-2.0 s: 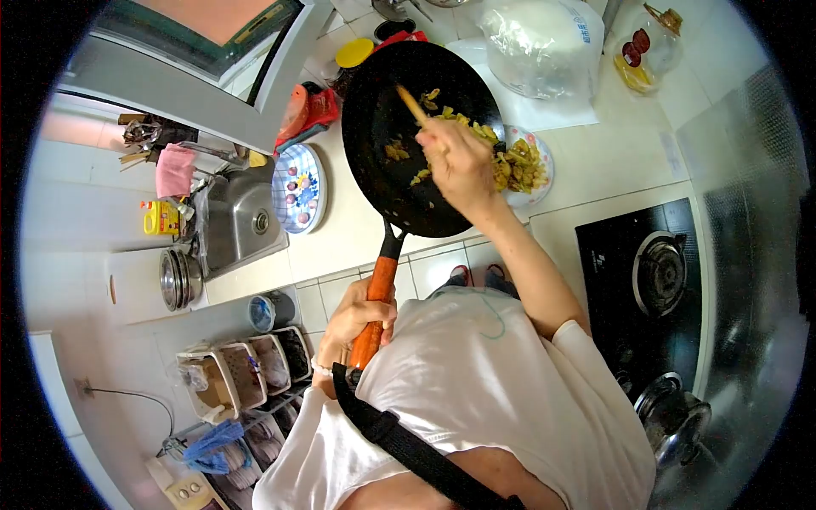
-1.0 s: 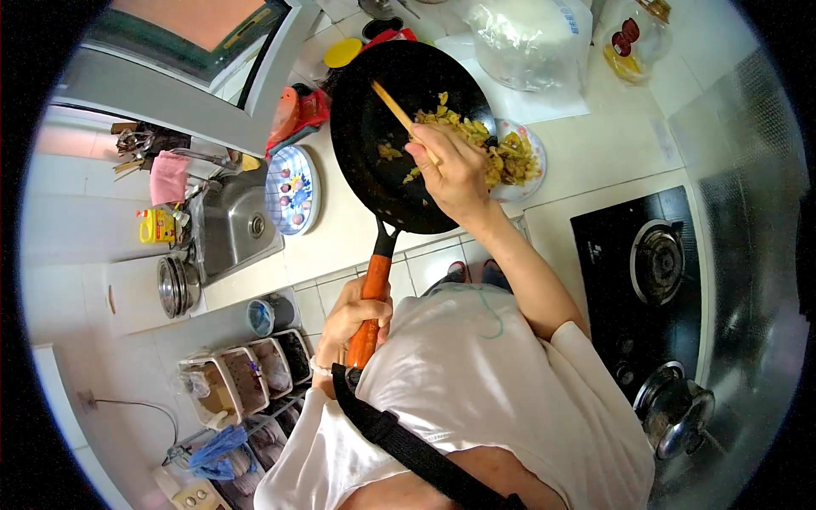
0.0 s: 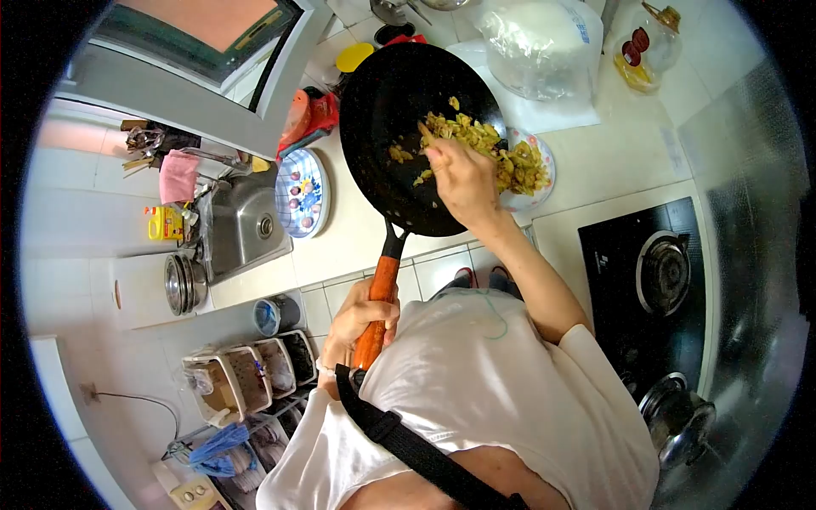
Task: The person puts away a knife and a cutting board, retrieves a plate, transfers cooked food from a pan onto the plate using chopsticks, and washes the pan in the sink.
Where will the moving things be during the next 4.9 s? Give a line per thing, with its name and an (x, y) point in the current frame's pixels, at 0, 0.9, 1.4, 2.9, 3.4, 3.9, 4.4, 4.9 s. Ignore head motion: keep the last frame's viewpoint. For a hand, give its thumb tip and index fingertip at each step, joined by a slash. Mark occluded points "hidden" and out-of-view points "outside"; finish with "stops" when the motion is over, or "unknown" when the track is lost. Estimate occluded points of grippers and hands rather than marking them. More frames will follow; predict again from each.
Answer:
pair of wooden chopsticks: (431, 143) (420, 144) (424, 187) (451, 194) (471, 186) (454, 222) (499, 204) (487, 239)
stir-fried yellow-green vegetables: (468, 136) (466, 139) (461, 154) (466, 156) (461, 153) (469, 154) (477, 154) (482, 158)
right hand: (429, 150)/(433, 140) (429, 162)/(433, 151) (427, 207)/(433, 193) (465, 208)/(463, 197) (478, 198)/(480, 189) (466, 245)/(467, 228) (508, 227)/(511, 217) (507, 263)/(508, 249)

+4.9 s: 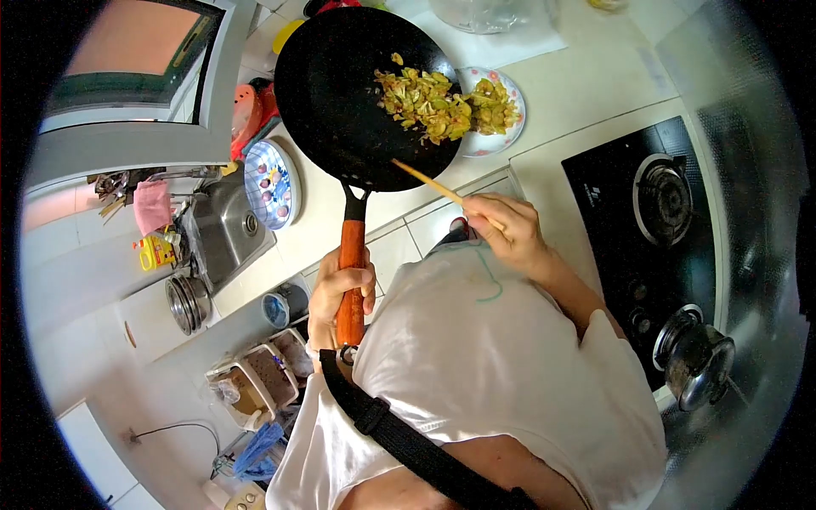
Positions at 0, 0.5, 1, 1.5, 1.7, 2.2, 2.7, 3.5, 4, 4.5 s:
black wok with wooden handle: (366, 101) (368, 99) (374, 98) (377, 95) (381, 95) (381, 91) (386, 93) (377, 92) (369, 88) (365, 92)
pair of wooden chopsticks: (446, 193) (489, 159) (512, 145) (461, 141) (492, 138) (438, 113) (495, 128) (528, 145) (488, 133) (427, 86)
stir-fried yellow-green vegetables: (423, 105) (424, 100) (424, 99) (427, 94) (431, 98) (433, 93) (454, 106) (467, 107) (470, 101) (462, 93)
left hand: (366, 274)/(367, 264) (366, 273)/(369, 264) (369, 272)/(372, 261) (370, 278)/(372, 262) (372, 277)/(372, 262) (370, 284)/(370, 269) (371, 278)/(371, 262) (368, 284)/(367, 268) (364, 287)/(361, 270) (363, 292)/(363, 272)
right hand: (474, 214)/(472, 199) (512, 176)/(505, 164) (538, 164)/(530, 156) (473, 162)/(475, 148) (506, 162)/(508, 149) (444, 134)/(444, 119) (508, 150)/(509, 137) (542, 171)/(543, 159) (502, 152)/(503, 139) (430, 116)/(438, 100)

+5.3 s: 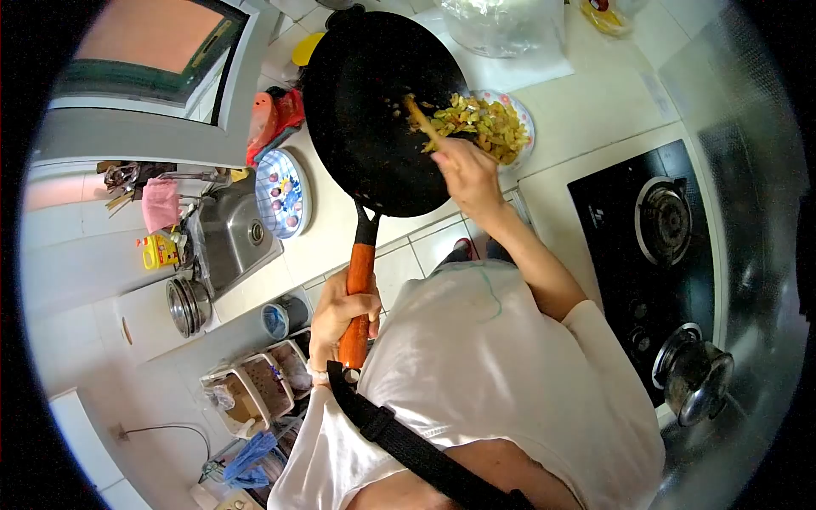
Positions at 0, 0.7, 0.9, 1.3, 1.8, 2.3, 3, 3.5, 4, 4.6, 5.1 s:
pair of wooden chopsticks: (430, 130) (432, 140) (416, 145) (416, 141) (432, 127) (449, 115) (458, 125) (443, 147) (451, 171) (490, 182) (499, 151)
stir-fried yellow-green vegetables: (481, 125) (478, 125) (479, 126) (479, 126) (483, 123) (485, 118) (481, 120) (484, 125) (494, 132) stops
right hand: (438, 154)/(441, 142) (430, 155)/(436, 148) (421, 167)/(425, 155) (417, 158)/(422, 149) (433, 143)/(440, 134) (449, 126)/(455, 119) (455, 135)/(461, 127) (462, 157)/(464, 146) (466, 189)/(467, 178) (540, 182)/(525, 184) (547, 164)/(532, 164)

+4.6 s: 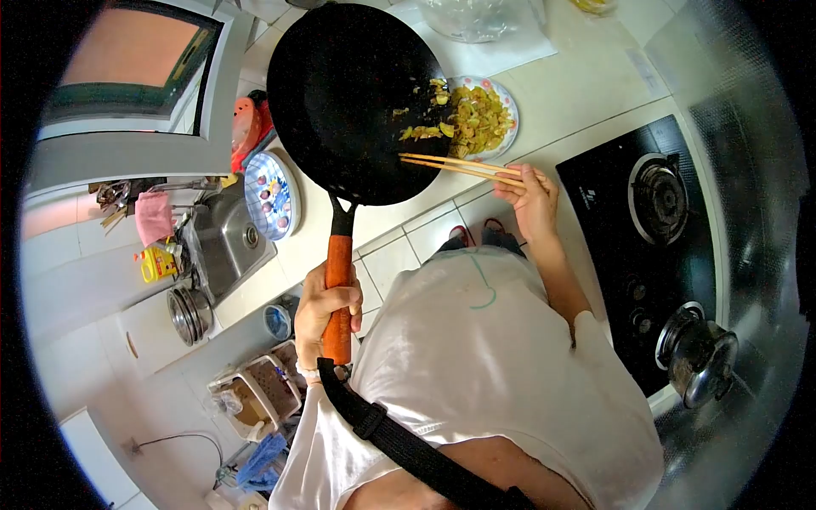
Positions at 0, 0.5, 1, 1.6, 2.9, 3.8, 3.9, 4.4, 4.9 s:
black wok with wooden handle: (360, 106) (363, 106) (367, 113) hidden (355, 122) (350, 122) stops
pair of wooden chopsticks: (472, 168) (482, 137) (496, 134) (489, 144) (427, 171) (409, 145) (435, 147) (416, 147) (420, 171)
right hand: (524, 165)/(509, 168) (532, 147)/(517, 148) (548, 154)/(531, 152) (545, 158)/(532, 158) (495, 157)/(476, 159) (457, 131)/(441, 138) (477, 128)/(463, 135) (454, 137)/(444, 138) (450, 169)/(440, 166)

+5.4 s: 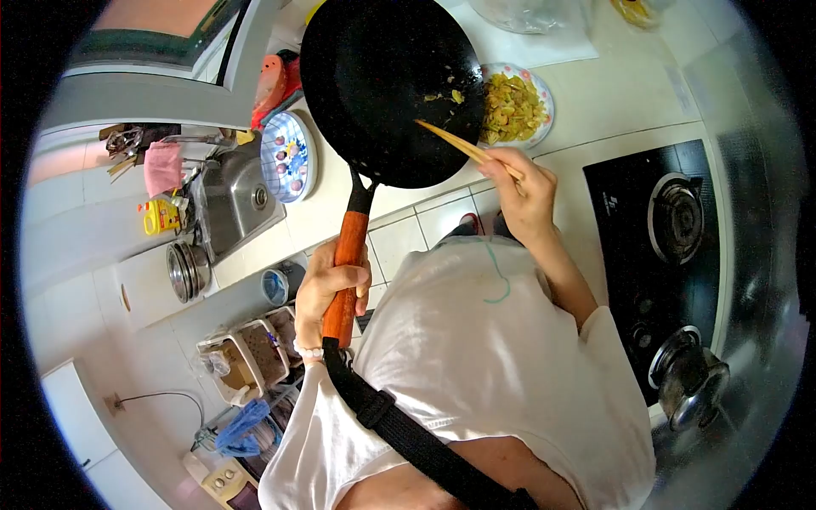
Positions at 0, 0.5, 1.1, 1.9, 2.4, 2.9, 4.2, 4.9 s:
pair of wooden chopsticks: (469, 149) (454, 183) (475, 146) (472, 135) (488, 117) (469, 83) (488, 106) (510, 121)
right hand: (482, 164)/(486, 152) (484, 197)/(481, 185) (503, 174)/(504, 165) (490, 159)/(493, 150) (493, 150)/(501, 140) (484, 116)/(492, 108) (498, 118)/(502, 112) (524, 140)/(526, 133)

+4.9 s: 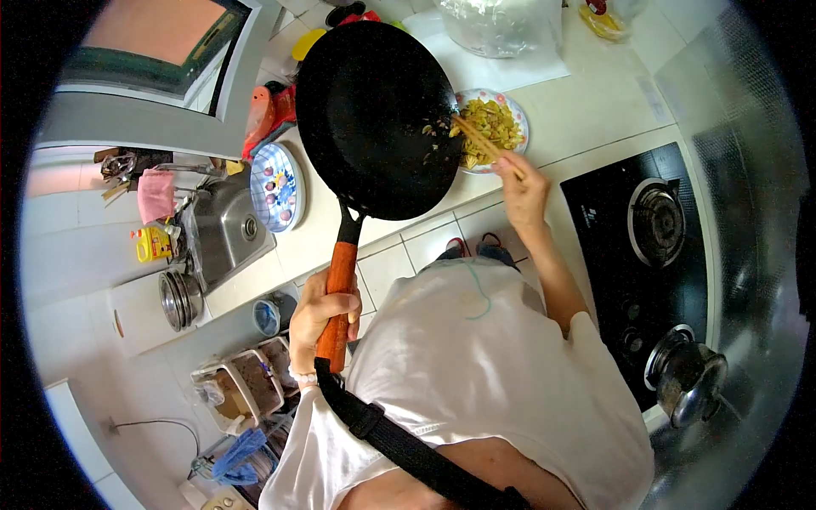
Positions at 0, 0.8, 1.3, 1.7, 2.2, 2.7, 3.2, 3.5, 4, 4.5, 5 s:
black wok with wooden handle: (379, 121) (383, 122) (387, 122) (384, 123) (386, 126) (378, 130) (369, 134) stops
pair of wooden chopsticks: (485, 144) (492, 150) (479, 176) (482, 174) (492, 157) (475, 149) (481, 150) (483, 150) (486, 161) (478, 151) (472, 149)
left hand: (354, 298)/(356, 292) (350, 304)/(352, 289) (352, 301)/(355, 287) (352, 302)/(354, 292) (352, 304)/(355, 291) stops
right hand: (498, 161)/(500, 154) (540, 168)/(528, 169) (534, 172)/(521, 176) (537, 171)/(524, 172) (541, 170)/(529, 171) (522, 158)/(509, 158) (529, 164)/(518, 162) (535, 164)/(525, 163) (534, 170)/(521, 173) (524, 159)/(513, 159) (514, 157)/(508, 156)

